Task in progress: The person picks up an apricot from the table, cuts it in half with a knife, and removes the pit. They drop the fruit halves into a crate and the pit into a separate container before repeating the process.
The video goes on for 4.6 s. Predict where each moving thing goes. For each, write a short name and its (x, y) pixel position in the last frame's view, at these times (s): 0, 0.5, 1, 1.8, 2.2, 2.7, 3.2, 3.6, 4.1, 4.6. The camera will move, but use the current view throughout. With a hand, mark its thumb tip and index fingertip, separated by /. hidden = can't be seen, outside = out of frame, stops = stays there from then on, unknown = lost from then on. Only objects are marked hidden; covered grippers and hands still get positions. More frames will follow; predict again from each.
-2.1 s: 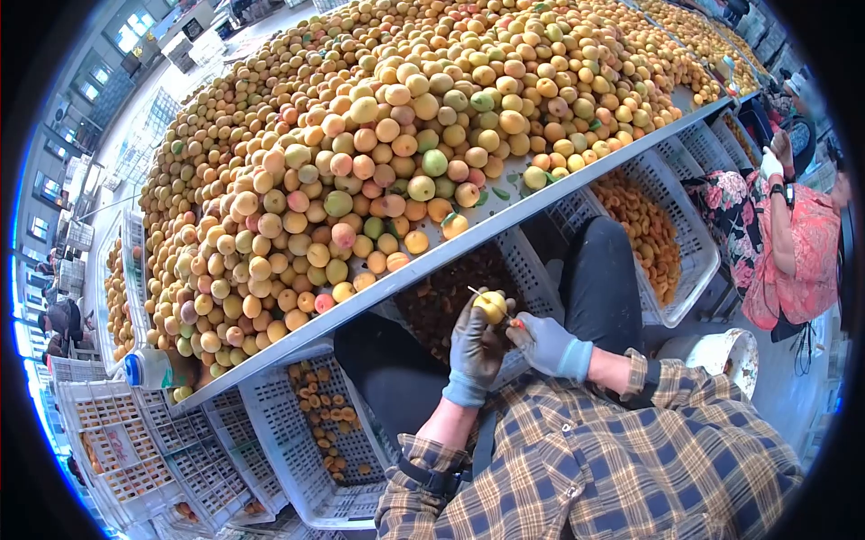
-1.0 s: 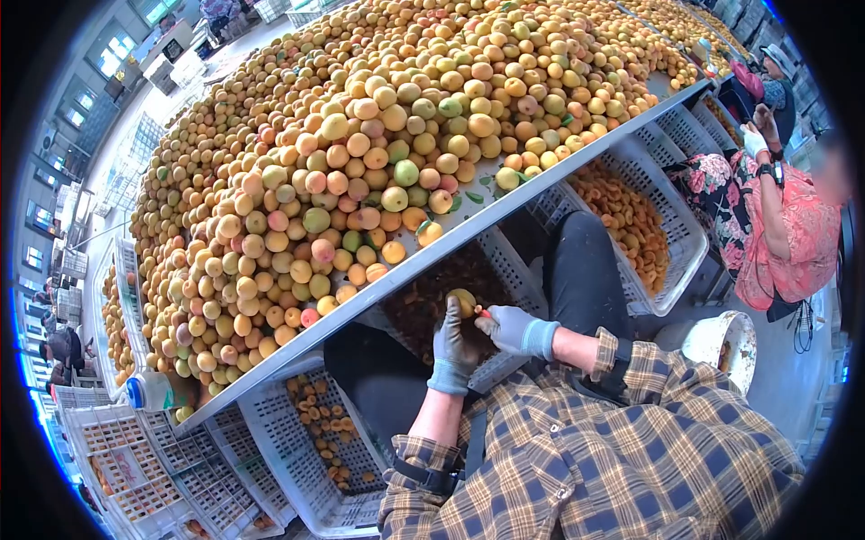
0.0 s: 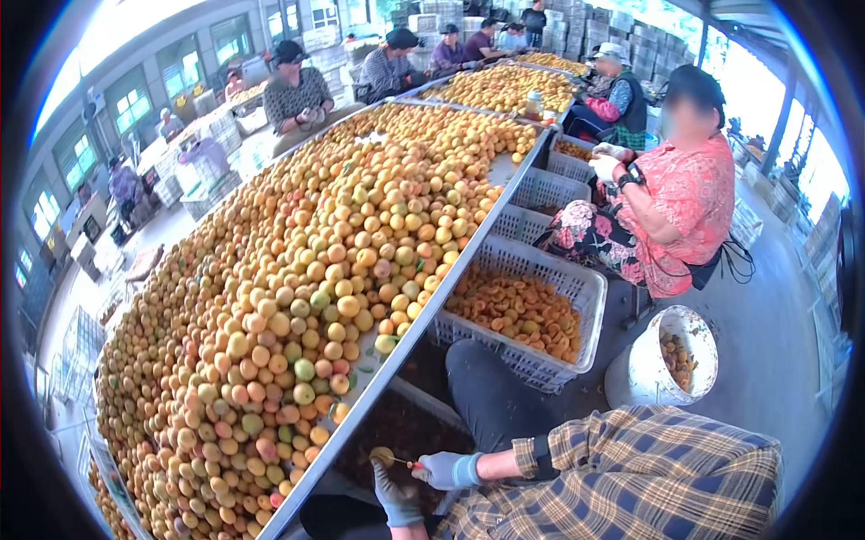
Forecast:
red-handled knife: (412, 464) (411, 458) (410, 462) (413, 457) (417, 457) (413, 455) (415, 457) (412, 455) (411, 446) (405, 454)
yellow-green apricot: (383, 458) (393, 454) (392, 458) (394, 454) (387, 455) (393, 454) (392, 452) (392, 454) (420, 459) (410, 465)
left hand: (374, 462)/(387, 453) (383, 458)/(400, 450) (380, 457)/(397, 455) (374, 459)/(393, 447) (374, 461)/(391, 449) (378, 460)/(397, 448) (379, 456)/(399, 448) (379, 459)/(395, 451) (402, 463)/(426, 448) (390, 465)/(413, 455)
right hand: (411, 472)/(422, 470) (410, 464)/(419, 463) (409, 468)/(416, 466) (411, 467)/(418, 466) (418, 467)/(426, 464) (411, 465)/(420, 461) (415, 465)/(425, 458) (413, 467)/(420, 464) (425, 471)/(412, 442) (407, 474)/(404, 454)

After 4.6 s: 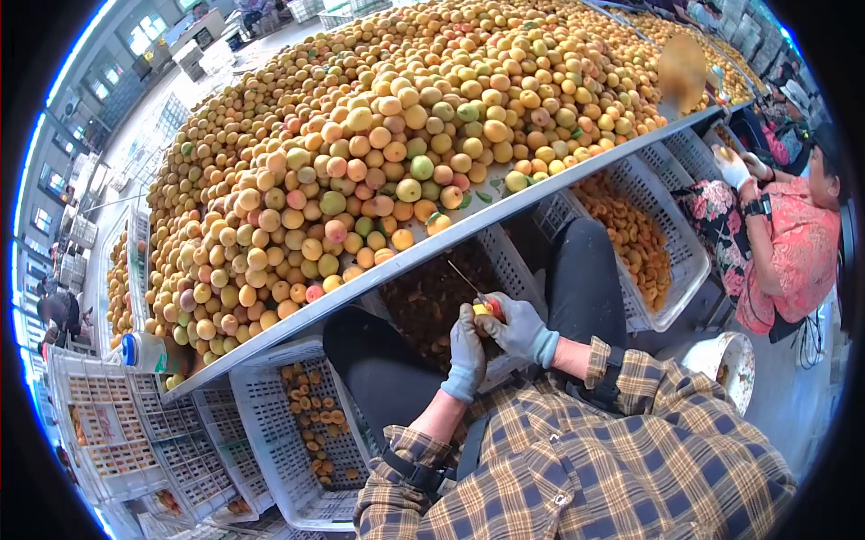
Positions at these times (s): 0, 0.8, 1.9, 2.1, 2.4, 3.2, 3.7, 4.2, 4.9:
red-handled knife: (485, 300) (495, 292) (468, 317) (461, 310) (467, 297) (471, 314) (505, 268) (430, 274) (526, 270)
yellow-green apricot: (482, 315) (490, 309) (470, 330) (461, 324) (462, 311) (474, 323) (476, 305) (486, 318) (501, 337)
left hand: (462, 305)/(488, 307) (469, 306)/(495, 302) (459, 289)/(491, 287) (437, 307)/(464, 305) (442, 304)/(467, 300) (452, 306)/(479, 306) (442, 297)/(477, 307) (443, 300)/(462, 301) (475, 304)/(509, 315)
right hand: (477, 321)/(483, 300) (488, 322)/(493, 296) (472, 334)/(471, 313) (463, 323)/(463, 305) (463, 311)/(465, 300) (473, 330)/(468, 306) (498, 276)/(484, 287) (417, 296)/(400, 292) (491, 276)/(488, 291)

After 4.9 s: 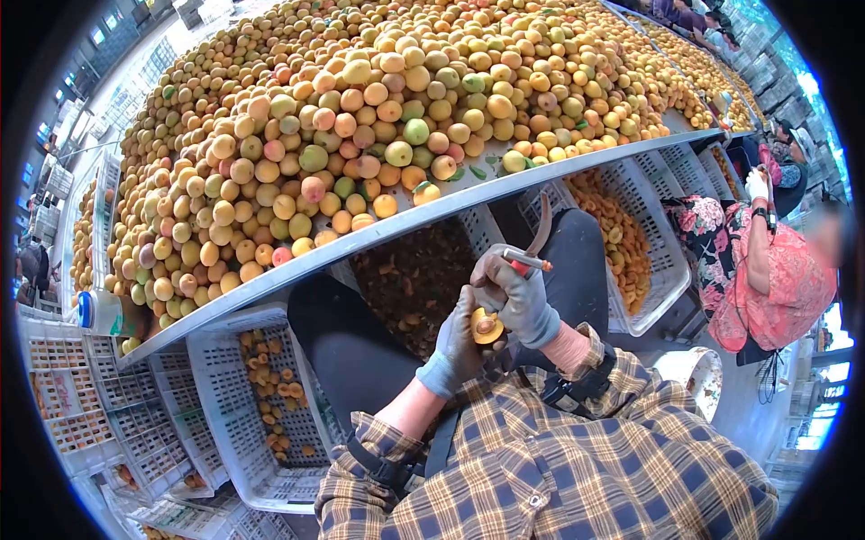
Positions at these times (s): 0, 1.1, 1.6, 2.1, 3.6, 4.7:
red-handled knife: (527, 256) (510, 245) (530, 244) (517, 245) (446, 290) (465, 301)
yellow-green apricot: (485, 325) (472, 319) (467, 307) (466, 325) (376, 310) (291, 368)
left hand: (460, 286)/(496, 302) (455, 275)/(476, 279) (442, 279)/(474, 286) (446, 291)/(471, 306) (367, 302)/(367, 287) (277, 361)/(279, 347)
right hand: (488, 258)/(482, 274) (483, 250)/(475, 260) (505, 227)/(495, 246) (493, 231)/(489, 252) (440, 321)/(439, 303) (466, 316)/(462, 299)

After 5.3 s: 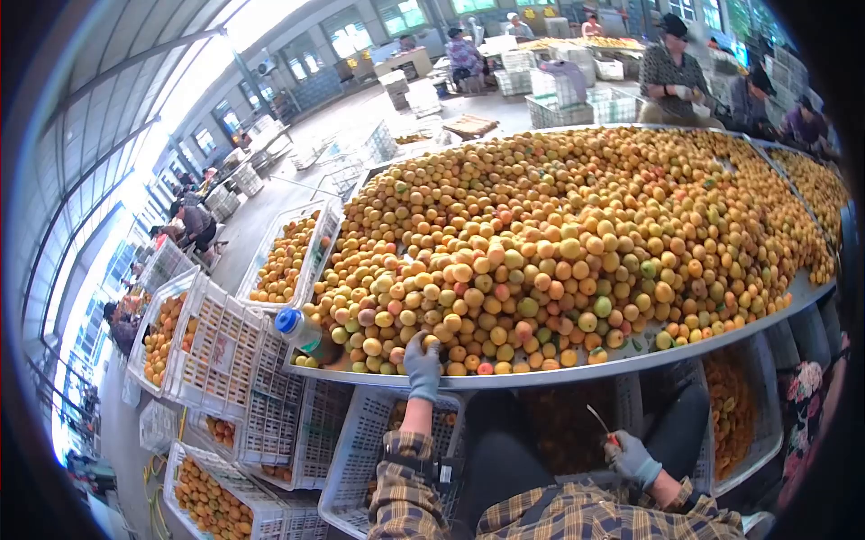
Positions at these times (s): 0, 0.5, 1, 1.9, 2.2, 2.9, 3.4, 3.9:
yellow-orange apricot: (430, 343) (597, 411) (611, 413) (605, 414) (605, 412) (603, 417) stops
left hand: (436, 340)/(424, 330) (594, 414)/(599, 394) (610, 413)/(613, 404) (596, 404)/(609, 413) (597, 406)/(610, 413) (596, 412)/(608, 420) stops

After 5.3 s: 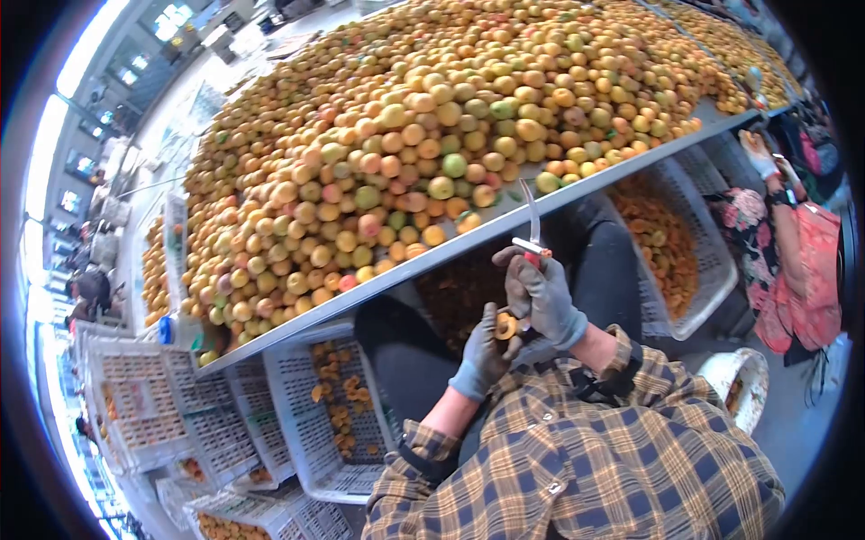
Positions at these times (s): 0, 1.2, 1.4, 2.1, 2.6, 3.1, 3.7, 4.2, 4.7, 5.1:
red-handled knife: (534, 246) (550, 254) (561, 247) (525, 310) (520, 308) (526, 298) (523, 293) (523, 309) (525, 313) (520, 308)
yellow-orange apricot: (504, 325) (530, 341) (517, 322) (381, 336) hidden hidden hidden hidden hidden hidden
orange apricot: (432, 235) (432, 235) (432, 235) (432, 235) (432, 235) (433, 237) (463, 268) (492, 284) (497, 286) (500, 290)
left hand: (487, 303)/(514, 314) (522, 315)/(540, 328) (501, 294)/(527, 315) (365, 317)/(389, 318) (434, 230)/(415, 233) (428, 244)/(424, 223) (453, 277)/(455, 247) (484, 290)/(485, 269) (486, 290)/(494, 277) (496, 290)/(498, 278)
right hand: (517, 263)/(499, 262) (542, 258)/(534, 274) (545, 264)/(539, 275) (525, 329)/(523, 318) (519, 324)/(519, 315) (523, 314)/(522, 307) (527, 308)/(518, 310) (524, 319)/(524, 323) (524, 321)/(530, 327) (515, 318)/(522, 331)

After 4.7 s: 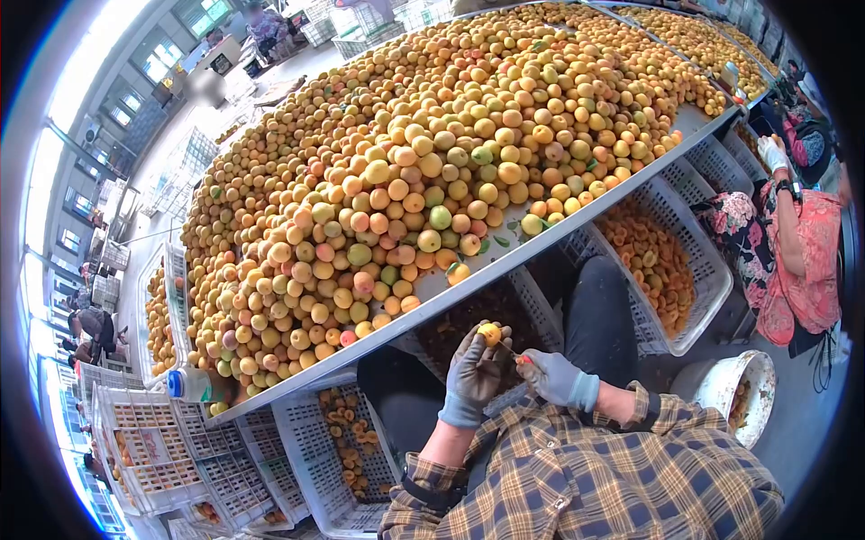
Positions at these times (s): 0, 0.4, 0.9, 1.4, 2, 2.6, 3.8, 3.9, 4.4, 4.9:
red-handled knife: (518, 358) (513, 352) (506, 346) (507, 347) (513, 356) (492, 347) (503, 350) (506, 357) stops
orange apricot: (489, 333) (493, 337) (495, 334) (502, 334) (491, 339) (514, 345) (497, 341) stops
left hand: (478, 339)/(486, 325) (488, 338)/(489, 326) (488, 334)/(500, 327) (502, 340)/(502, 326) (486, 345)/(503, 356) (498, 347)/(518, 348) (485, 339)/(500, 337) (473, 339)/(500, 342) (482, 343)/(500, 348) (484, 344)/(504, 347)
right hand: (517, 366)/(524, 370) (509, 362)/(518, 373) (502, 359)/(502, 361) (503, 357)/(498, 362) (510, 363)/(508, 368) (492, 356)/(493, 360) (497, 357)/(500, 363) (501, 363)/(503, 367) (499, 365)/(499, 369) (508, 362)/(507, 364)

